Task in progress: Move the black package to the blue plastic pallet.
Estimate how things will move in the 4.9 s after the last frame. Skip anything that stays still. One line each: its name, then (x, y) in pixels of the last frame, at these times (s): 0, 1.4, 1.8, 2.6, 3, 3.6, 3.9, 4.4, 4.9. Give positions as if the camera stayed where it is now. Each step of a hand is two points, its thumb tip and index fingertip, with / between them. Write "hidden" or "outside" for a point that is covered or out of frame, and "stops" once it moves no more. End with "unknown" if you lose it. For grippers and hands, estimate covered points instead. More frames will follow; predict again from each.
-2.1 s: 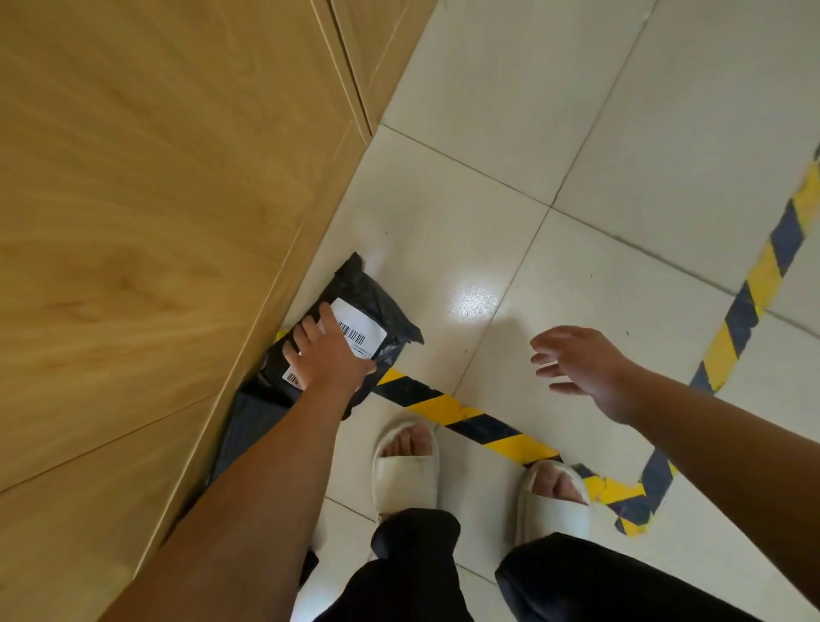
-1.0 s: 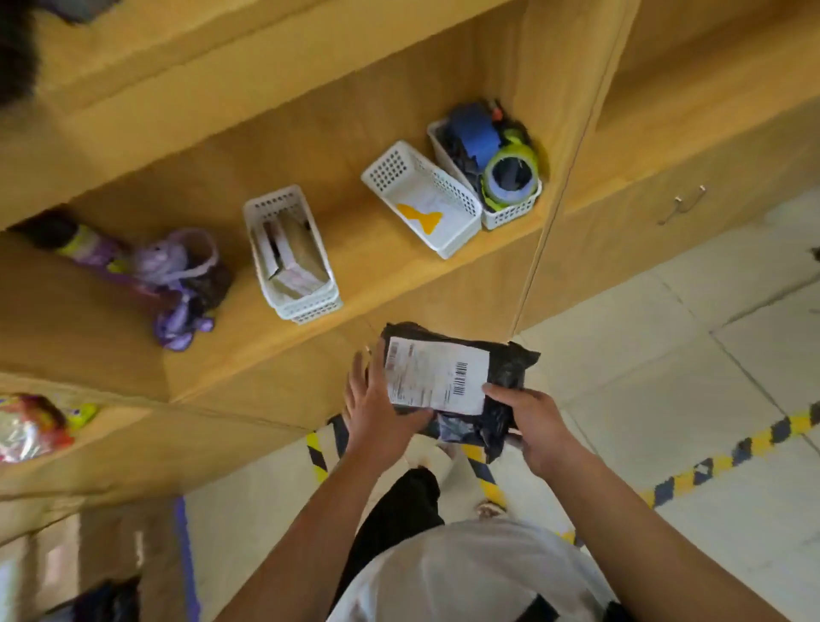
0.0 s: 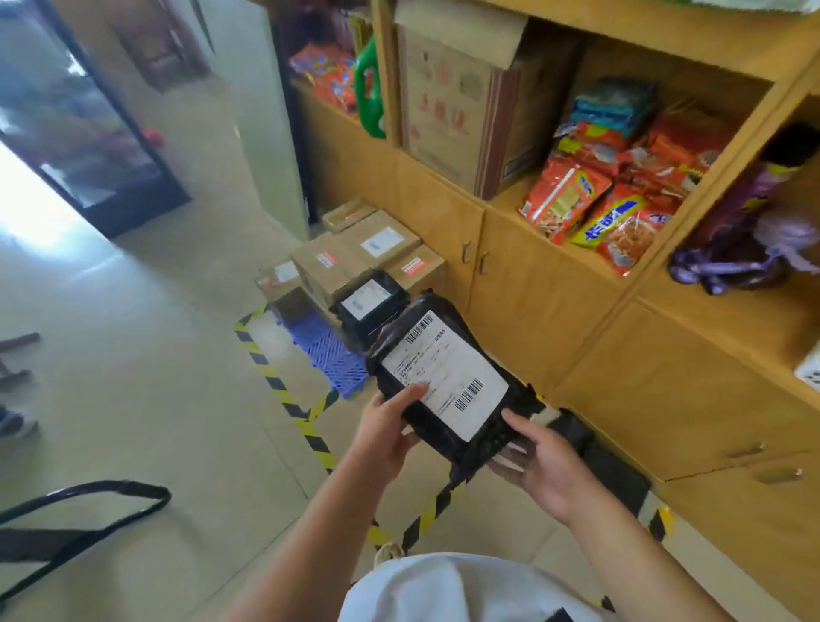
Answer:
small crumpled black package with white label: (446, 381) (236, 213) (218, 203) (309, 252) (313, 250) (303, 239) (303, 239) hidden hidden
left hand: (430, 393)/(420, 385) (212, 211)/(224, 228) (210, 208)/(208, 208) (296, 253)/(301, 252) (303, 247)/(309, 246) (241, 205)/(246, 203) (256, 213)/(262, 214) (330, 312)/(338, 318) (483, 359)/(493, 367)
right hand: (500, 414)/(489, 413) (251, 222)/(252, 225) (254, 231)/(261, 243) (313, 257)/(336, 248) (312, 258)/(336, 249) (258, 216)/(275, 222) (259, 254)/(280, 262) (317, 366)/(330, 370) (468, 460)/(474, 457)

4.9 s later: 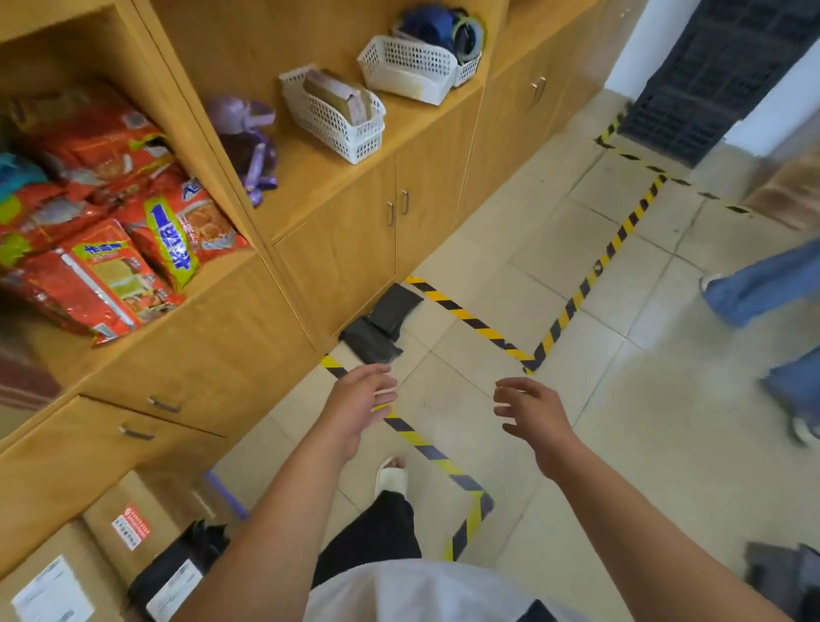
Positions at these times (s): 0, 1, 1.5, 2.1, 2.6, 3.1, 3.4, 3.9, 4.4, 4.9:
flat black package with white label: (395, 308) (395, 308) (394, 310) (401, 319) (433, 256) (449, 179) (456, 187) (459, 262) (385, 374) outside
left hand: (388, 380)/(393, 370) (417, 291)/(417, 292) (402, 320)/(384, 313) (407, 321)/(381, 309) (435, 226)/(441, 237) (435, 175)/(473, 163) (469, 183)/(475, 181) (524, 160)/(488, 216) (488, 444)/(449, 441) outside
right hand: (500, 392)/(494, 388) (483, 250)/(479, 251) (448, 308)/(447, 306) (450, 299)/(449, 299) (472, 227)/(472, 235) (513, 113)/(491, 131) (538, 80)/(533, 83) (516, 185)/(479, 179) (480, 360)/(454, 358) outside

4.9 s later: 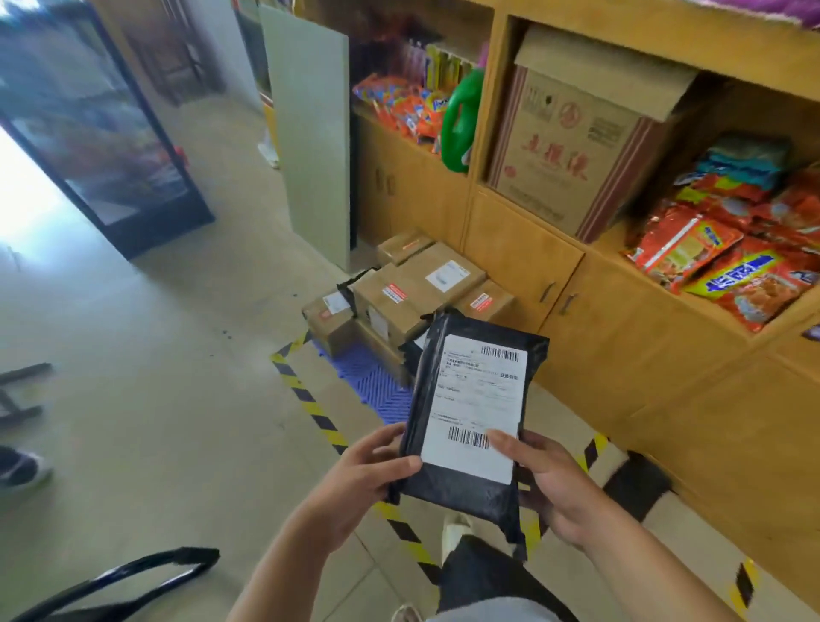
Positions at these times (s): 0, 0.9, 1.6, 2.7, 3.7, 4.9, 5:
flat black package with white label: (477, 413) (257, 199) (230, 149) (355, 250) (362, 242) (360, 219) hidden
left hand: (422, 466)/(421, 430) (231, 234)/(239, 241) (203, 160)/(228, 176) (335, 261)/(346, 260) (347, 256)/(356, 255) (422, 348)/(426, 358) (459, 375)/(465, 384)
right hand: (489, 436)/(477, 430) (282, 223)/(279, 228) (261, 183)/(264, 191) (376, 268)/(402, 281) (369, 267)/(394, 280) (397, 392)/(403, 393) (451, 421)/(457, 421)

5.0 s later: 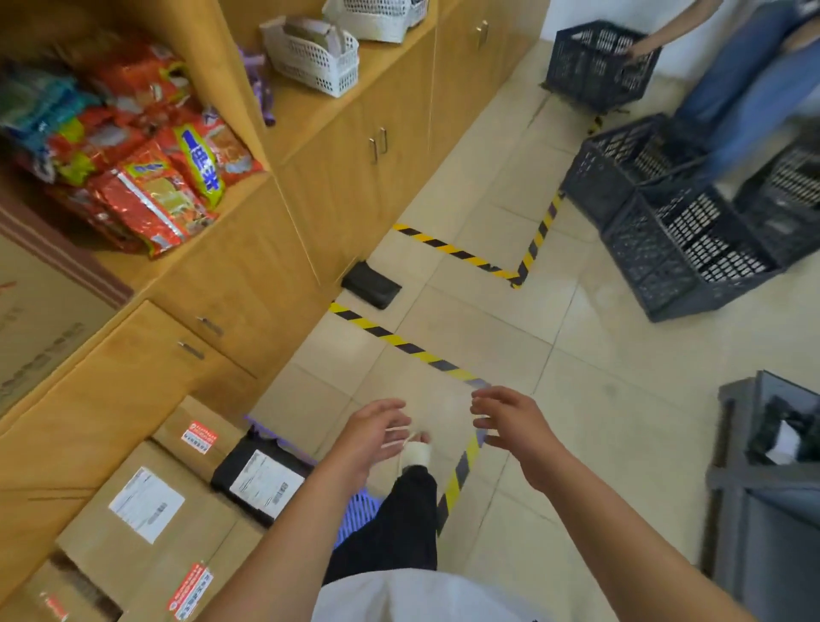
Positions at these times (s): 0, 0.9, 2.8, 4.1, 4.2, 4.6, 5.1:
thick black package with white label: (372, 285) (372, 285) (411, 125) (533, 383) (543, 453) outside outside
left hand: (400, 415)/(407, 406) (430, 191)/(432, 190) (406, 129)/(421, 130) (598, 384)/(560, 402) (616, 465)/(575, 478) outside outside
right hand: (474, 405)/(468, 400) (492, 151)/(489, 155) (446, 81)/(441, 95) (544, 335)/(525, 350) (556, 403)/(533, 419) (441, 613)/outside outside

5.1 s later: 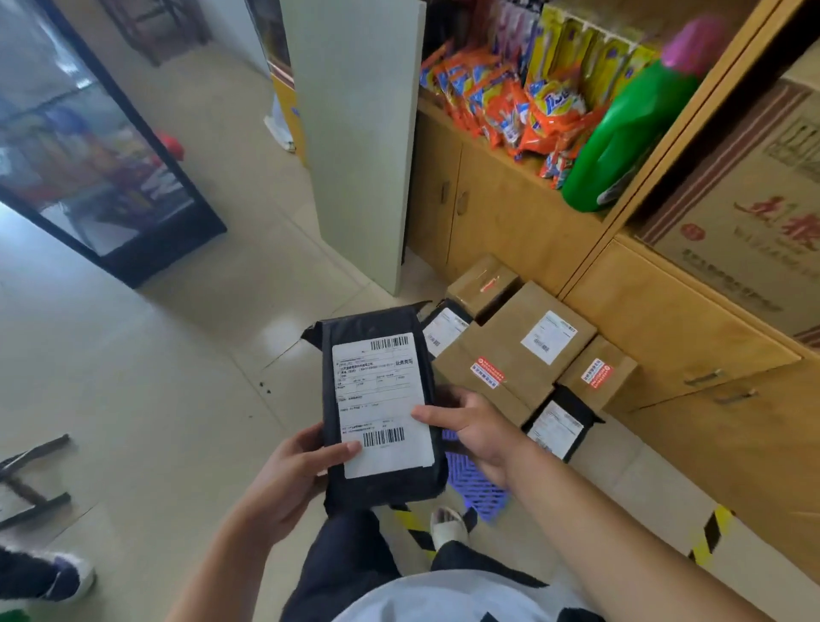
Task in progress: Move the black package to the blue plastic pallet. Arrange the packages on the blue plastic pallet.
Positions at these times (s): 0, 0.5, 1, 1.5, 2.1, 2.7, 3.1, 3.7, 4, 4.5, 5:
thick black package with white label: (381, 407) (374, 304) (435, 314) (442, 324) (437, 329) stops
left hand: (359, 450)/(361, 424) (368, 315)/(362, 315) (420, 323)/(420, 321) (429, 330)/(429, 326) (400, 349)/(403, 345) (361, 427)/(356, 426) (387, 377)/(373, 384) (387, 386)/(376, 389) (451, 377)/(449, 349) (494, 431)/(515, 400) (493, 427)/(517, 399)
right hand: (411, 410)/(410, 398) (435, 370)/(452, 384) (453, 361)/(494, 359) (451, 370)/(490, 362) (459, 387)/(487, 380) (473, 492)/(489, 501) (460, 420)/(482, 401) (458, 404)/(475, 383) (523, 432)/(553, 429) (543, 453)/(535, 446) (542, 448)/(539, 439)

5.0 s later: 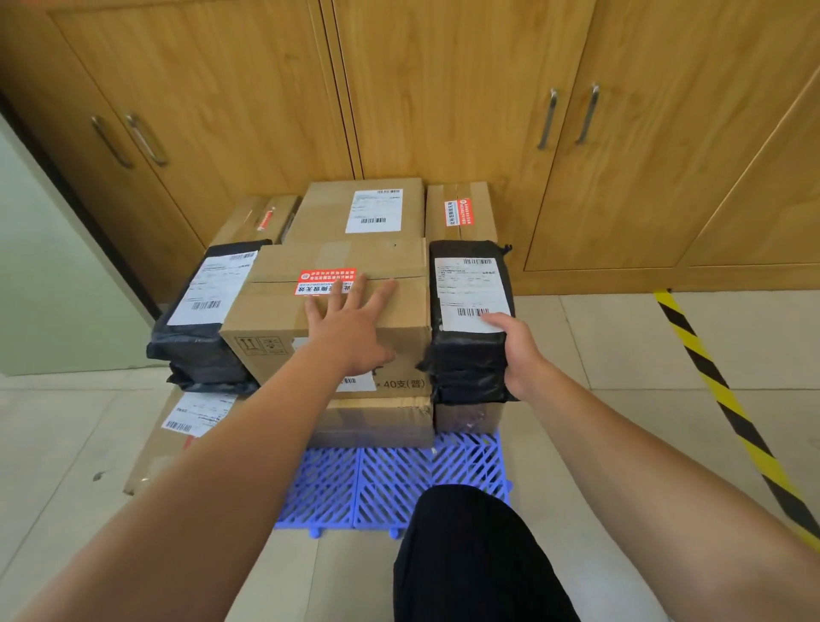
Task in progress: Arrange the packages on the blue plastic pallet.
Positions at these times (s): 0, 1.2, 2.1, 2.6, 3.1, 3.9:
narrow cardboard box with torn red sticker: (258, 221) (258, 221) (274, 225) stops
left hand: (395, 349)/(391, 274) (178, 220)/(175, 229) (240, 238)/(256, 262) (186, 324)/(185, 349) (156, 301)/(166, 318) (388, 262)/(372, 236)
right hand: (480, 317)/(467, 320) (311, 259)/(335, 229) (312, 260)/(337, 231) (312, 265)/(337, 233) (317, 270)/(338, 235) (492, 235)/(489, 259)

